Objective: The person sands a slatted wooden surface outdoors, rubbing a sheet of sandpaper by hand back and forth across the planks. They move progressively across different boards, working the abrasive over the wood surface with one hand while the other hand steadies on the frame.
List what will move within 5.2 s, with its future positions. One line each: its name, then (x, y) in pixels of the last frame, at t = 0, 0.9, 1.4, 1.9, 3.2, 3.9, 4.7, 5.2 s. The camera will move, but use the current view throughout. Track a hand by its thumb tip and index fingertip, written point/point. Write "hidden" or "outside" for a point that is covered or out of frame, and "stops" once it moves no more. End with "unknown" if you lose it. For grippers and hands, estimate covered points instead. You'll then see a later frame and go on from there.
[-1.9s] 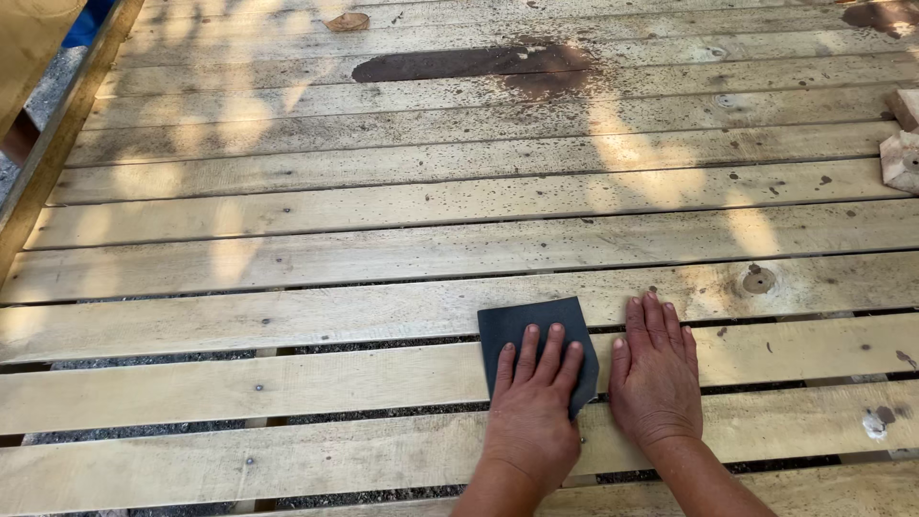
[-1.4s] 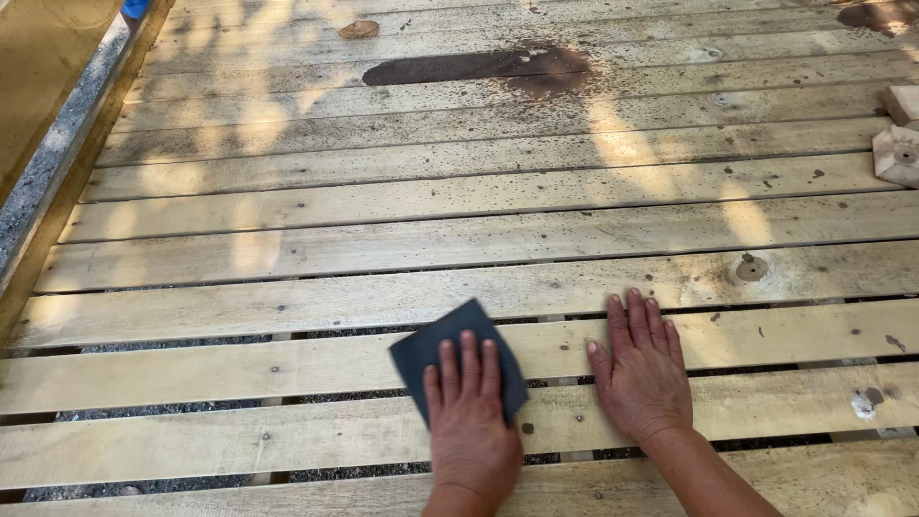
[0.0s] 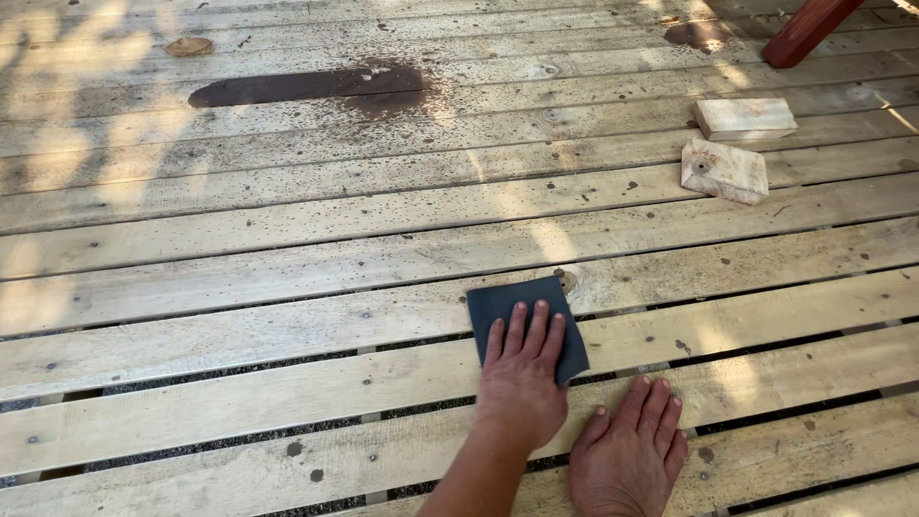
dark grey sandpaper sheet: (526, 330) (277, 300) (318, 300) (142, 345) (466, 276) (397, 292) (432, 331) (287, 391)
left hand: (558, 384)/(548, 319) (343, 284)/(286, 260) (400, 296)/(379, 246) (168, 335)/(74, 313) (461, 330)/(493, 281) (415, 344)/(422, 276) (450, 374)/(437, 305) (359, 417)/(320, 348)
right hand: (600, 405)/(652, 376) (585, 340)/(645, 321) (589, 352)/(652, 329) (592, 347)/(655, 325) (598, 346)/(659, 324) (592, 348)/(654, 327) (605, 343)/(649, 317) (599, 369)/(630, 329)

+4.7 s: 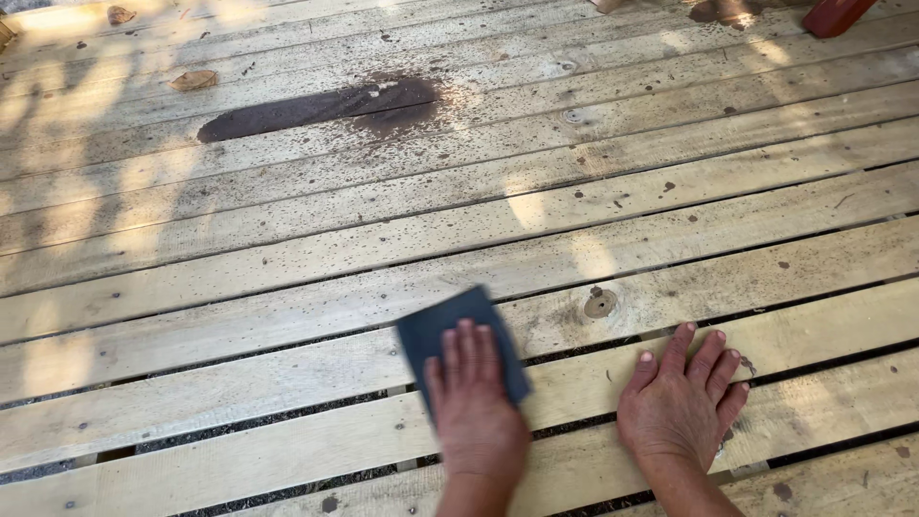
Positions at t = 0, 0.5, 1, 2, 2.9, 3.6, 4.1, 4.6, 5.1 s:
dark grey sandpaper sheet: (461, 355) (317, 429) outside (491, 512) (495, 434) (457, 513) outside (372, 489) outside
left hand: (484, 400)/(464, 327) (392, 450)/(347, 382) (343, 490)/(292, 461) outside/(518, 485) (519, 510)/(522, 428) outside/(484, 487) outside/(441, 499) outside/(387, 472) outside
right hand: (647, 354)/(693, 323) (642, 382)/(673, 337) (734, 513)/(793, 480) outside/(727, 506) outside/(720, 502) outside/(734, 492) outside/(630, 480) outside/(613, 480) outside/(621, 476)

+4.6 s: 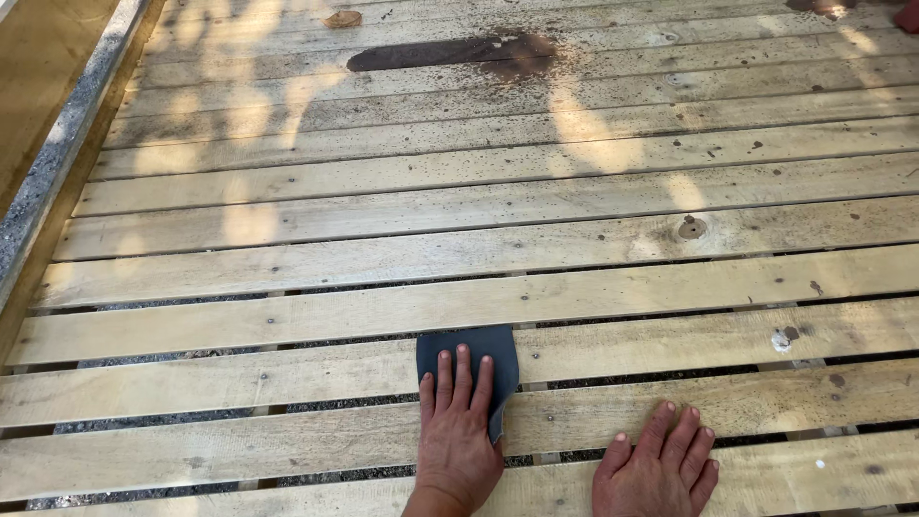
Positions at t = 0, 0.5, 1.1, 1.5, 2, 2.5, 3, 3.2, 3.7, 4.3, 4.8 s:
dark grey sandpaper sheet: (468, 376) (407, 431) (264, 444) (462, 435) (510, 429) (479, 429) (444, 424) (378, 435) (490, 429) (437, 438) (474, 444)
left hand: (494, 433)/(482, 364) (444, 471)/(428, 405) (333, 478)/(311, 414) (467, 499)/(465, 418) (506, 488)/(504, 416) (479, 484)/(474, 418) (451, 473)/(443, 405) (382, 492)/(390, 416) (484, 490)/(490, 416) (431, 501)/(442, 423) (482, 513)/(477, 436)
right hand: (621, 431)/(673, 400) (628, 432)/(679, 399) (629, 425)/(678, 395) (625, 424)/(675, 393) (635, 421)/(681, 392) (561, 427)/(609, 394) (562, 432)/(601, 398) (574, 434)/(603, 399) (580, 442)/(596, 403) (569, 450)/(590, 408) (565, 448)/(590, 407)

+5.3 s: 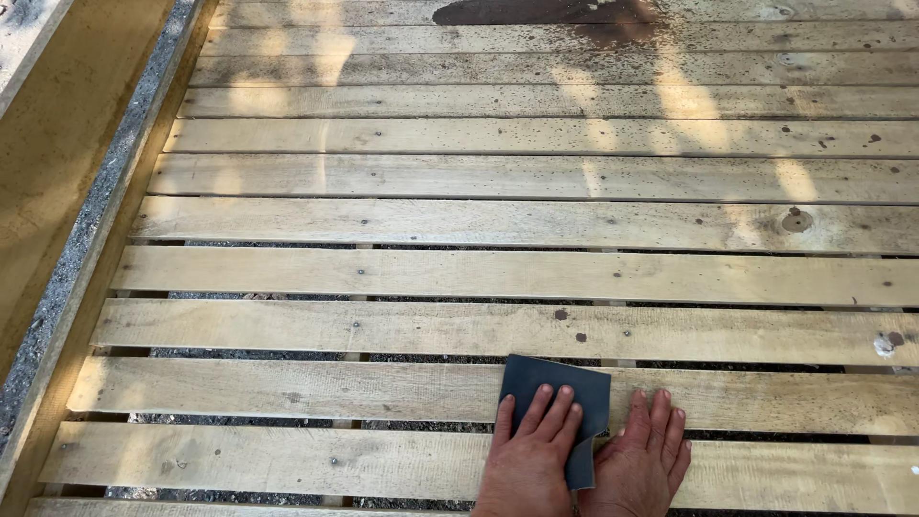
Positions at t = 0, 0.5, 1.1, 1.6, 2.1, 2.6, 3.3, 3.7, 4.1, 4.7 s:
dark grey sandpaper sheet: (554, 411) (568, 413) (574, 346) (596, 343) (552, 332) (615, 336) (579, 379) (589, 390) (574, 368) (558, 363)
left hand: (561, 478)/(558, 406) (572, 477)/(575, 410) (570, 396)/(575, 335) (610, 387)/(600, 320) (570, 389)/(567, 324) (607, 386)/(615, 317) (591, 426)/(558, 346) (601, 430)/(563, 364) (571, 415)/(556, 347) (525, 378)/(541, 352)
right hand: (621, 430)/(645, 391) (610, 425)/(648, 392) (616, 438)/(647, 400) (591, 431)/(645, 397) (605, 441)/(636, 401) (595, 439)/(636, 402) (584, 435)/(630, 403) (583, 429)/(639, 393) (599, 431)/(640, 397) (564, 391)/(549, 319)

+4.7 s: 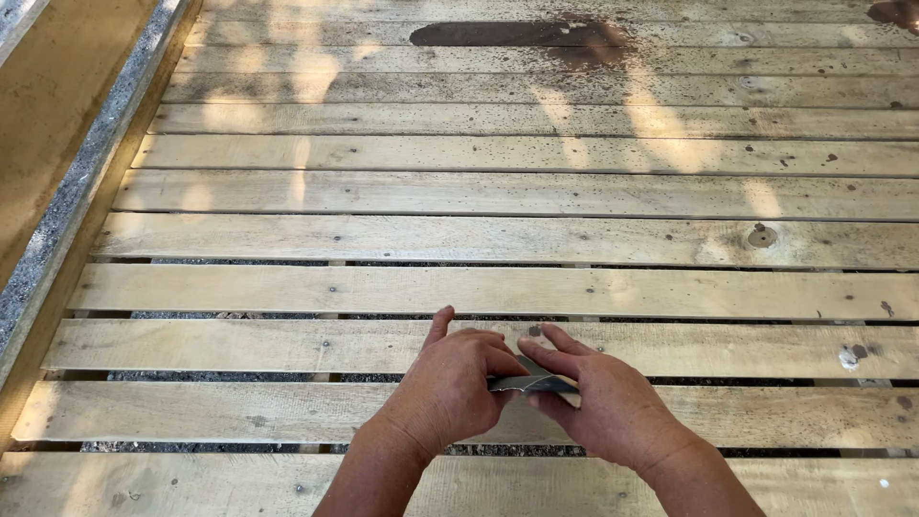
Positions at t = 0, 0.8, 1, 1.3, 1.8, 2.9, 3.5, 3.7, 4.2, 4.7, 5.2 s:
dark grey sandpaper sheet: (534, 382) (556, 332) (506, 353) (547, 347) (528, 360) (530, 368) (741, 337) (544, 353) (608, 329) (665, 377) (807, 402)
left hand: (501, 398)/(517, 371) (465, 360)/(429, 311) (460, 365)/(430, 317) (461, 365)/(431, 317) (461, 362)/(430, 312) (460, 361)/(429, 311) (455, 364)/(426, 316) (452, 364)/(424, 313) (443, 363)/(418, 311) (438, 360)/(414, 309) (431, 357)/(407, 309)
right hand: (541, 410)/(525, 336) (538, 377)/(543, 323) (527, 401)/(516, 334) (553, 401)/(556, 333) (537, 412)/(533, 341) (536, 405)/(529, 342) (701, 347)/(710, 320) (555, 391)/(550, 342) (595, 365)/(601, 321) (635, 417)/(643, 358) (740, 394)/(756, 362)

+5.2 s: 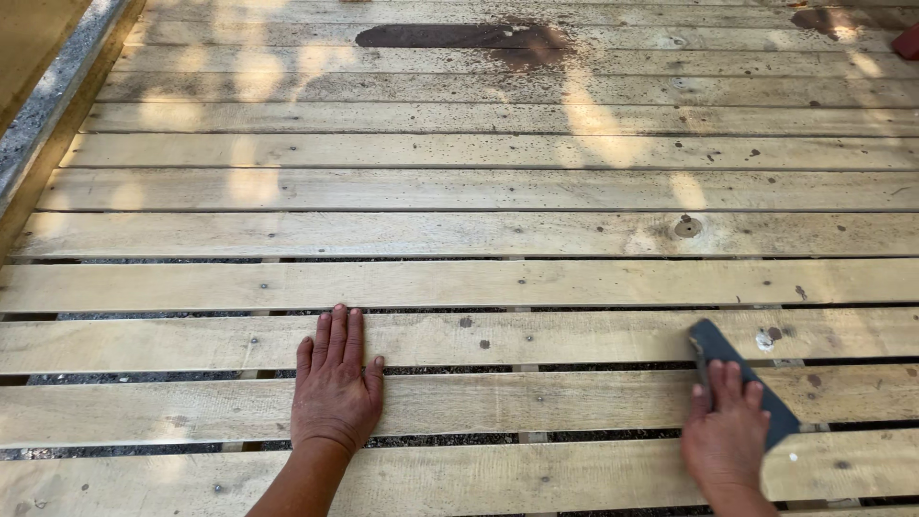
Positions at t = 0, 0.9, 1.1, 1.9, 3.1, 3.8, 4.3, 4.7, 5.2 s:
dark grey sandpaper sheet: (740, 388) (730, 415) (681, 411) (662, 418) (738, 397) (537, 352) (555, 338) (661, 343) (536, 339)
left hand: (377, 355)/(354, 308) (370, 358)/(337, 317) (398, 360)/(357, 319) (418, 367)/(378, 321) (425, 367)/(386, 320) (428, 367)/(389, 321) (436, 368)/(398, 322) (312, 371)/(278, 323) (276, 386)/(233, 335)
right hand: (679, 382)/(694, 351) (701, 442)/(695, 391) (652, 444)/(650, 390) (646, 452)/(633, 398) (677, 393)/(694, 360) (533, 378)/(532, 331) (545, 376)/(536, 329) (615, 347)/(625, 316) (497, 356)/(502, 319)

